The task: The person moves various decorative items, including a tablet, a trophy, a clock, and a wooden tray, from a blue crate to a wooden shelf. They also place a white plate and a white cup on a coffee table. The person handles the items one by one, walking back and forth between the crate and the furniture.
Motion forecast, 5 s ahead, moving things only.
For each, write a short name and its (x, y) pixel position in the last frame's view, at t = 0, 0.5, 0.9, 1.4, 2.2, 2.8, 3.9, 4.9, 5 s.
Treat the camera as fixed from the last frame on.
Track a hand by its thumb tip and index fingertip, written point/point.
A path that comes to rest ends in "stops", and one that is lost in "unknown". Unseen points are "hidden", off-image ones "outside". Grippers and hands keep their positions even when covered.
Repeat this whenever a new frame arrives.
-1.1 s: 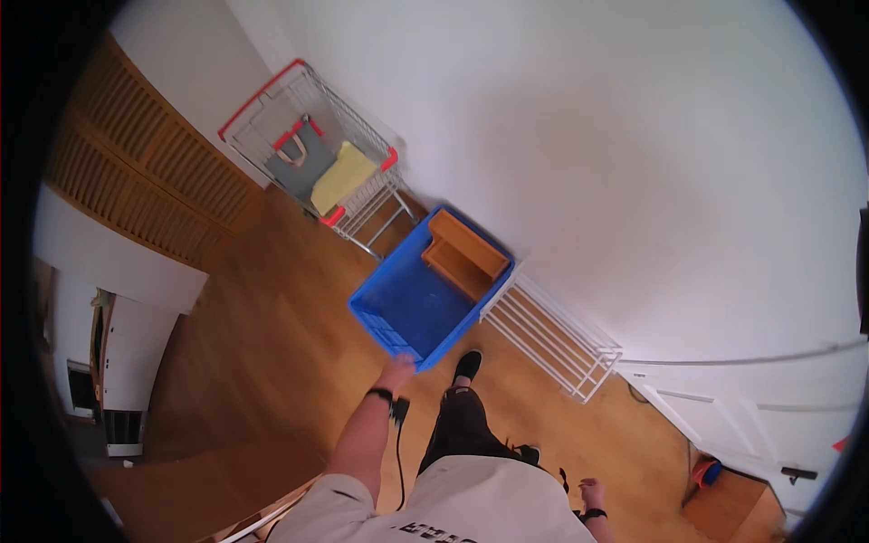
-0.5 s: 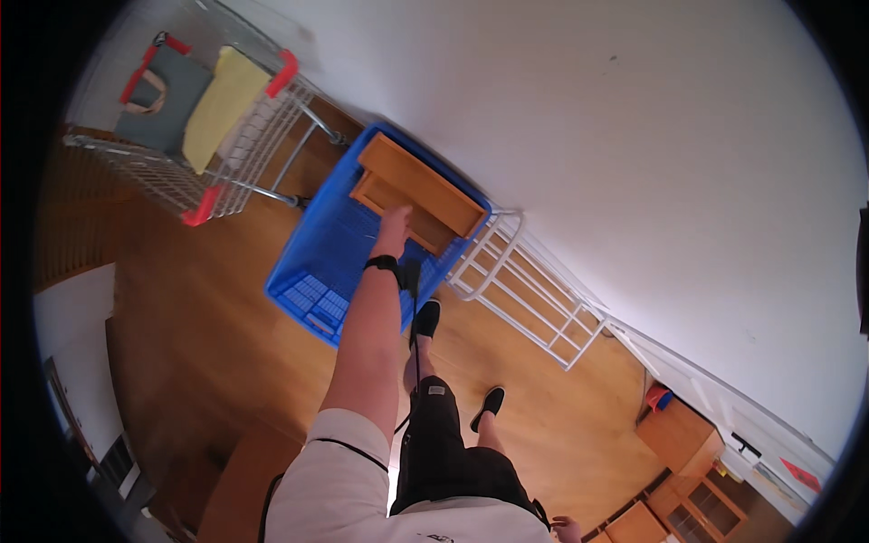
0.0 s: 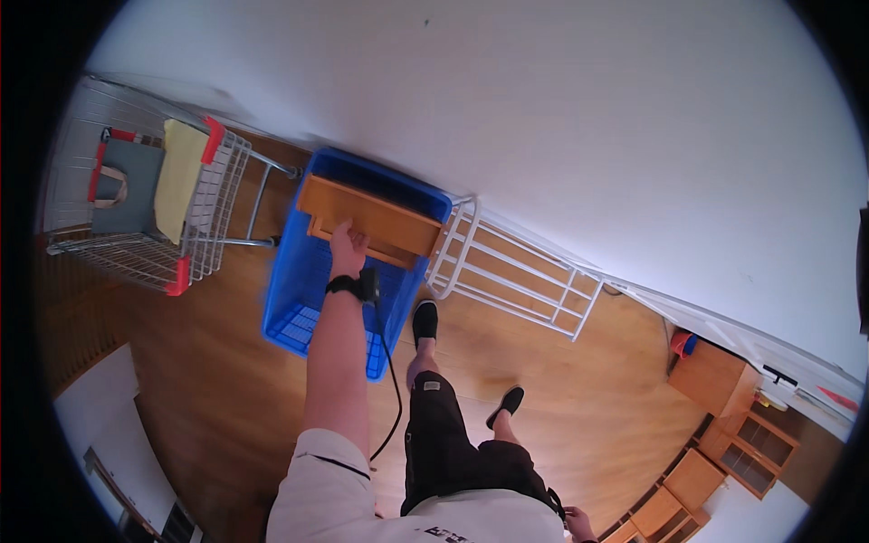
wooden two-tier desk organizer: (368, 223) (317, 323) (430, 469) (651, 462) (714, 465) (740, 465) (762, 432) (768, 399) (768, 399)
left hand: (346, 218)/(351, 218) (265, 326)/(278, 316) (353, 496)/(351, 444) (665, 460)/(659, 443) (727, 451)/(725, 448) (754, 453)/(754, 447) (768, 420)/(767, 417) (771, 385)/(770, 384) (770, 384)/(769, 383)
right hand: (564, 514)/(561, 509) (541, 489)/(539, 482) (511, 493)/(511, 487) (518, 510)/(515, 507) (507, 500)/(505, 495) (597, 502)/(595, 500) (647, 477)/(646, 476) (674, 468)/(672, 466) (675, 468)/(673, 466)

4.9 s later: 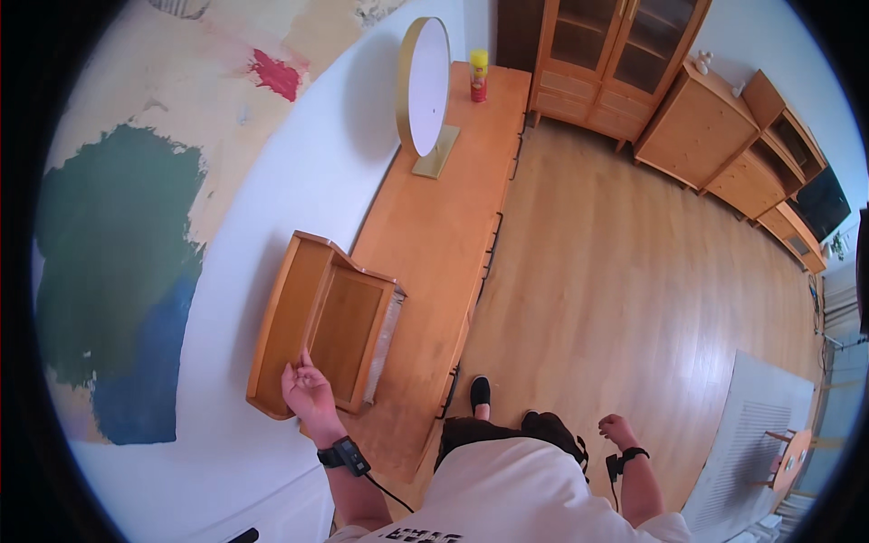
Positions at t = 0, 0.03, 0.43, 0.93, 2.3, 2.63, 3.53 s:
wooden two-tier desk organizer: (326, 326) (327, 325) (346, 329) (346, 329) hidden hidden hidden
left hand: (285, 362)/(291, 348) (286, 362)/(291, 348) (277, 358)/(286, 344) (475, 322)/(476, 308) outside outside outside
right hand: (603, 427)/(600, 425) (603, 428)/(600, 426) (594, 463)/(591, 460) (545, 526)/(542, 524) (433, 520)/(432, 515) outside outside

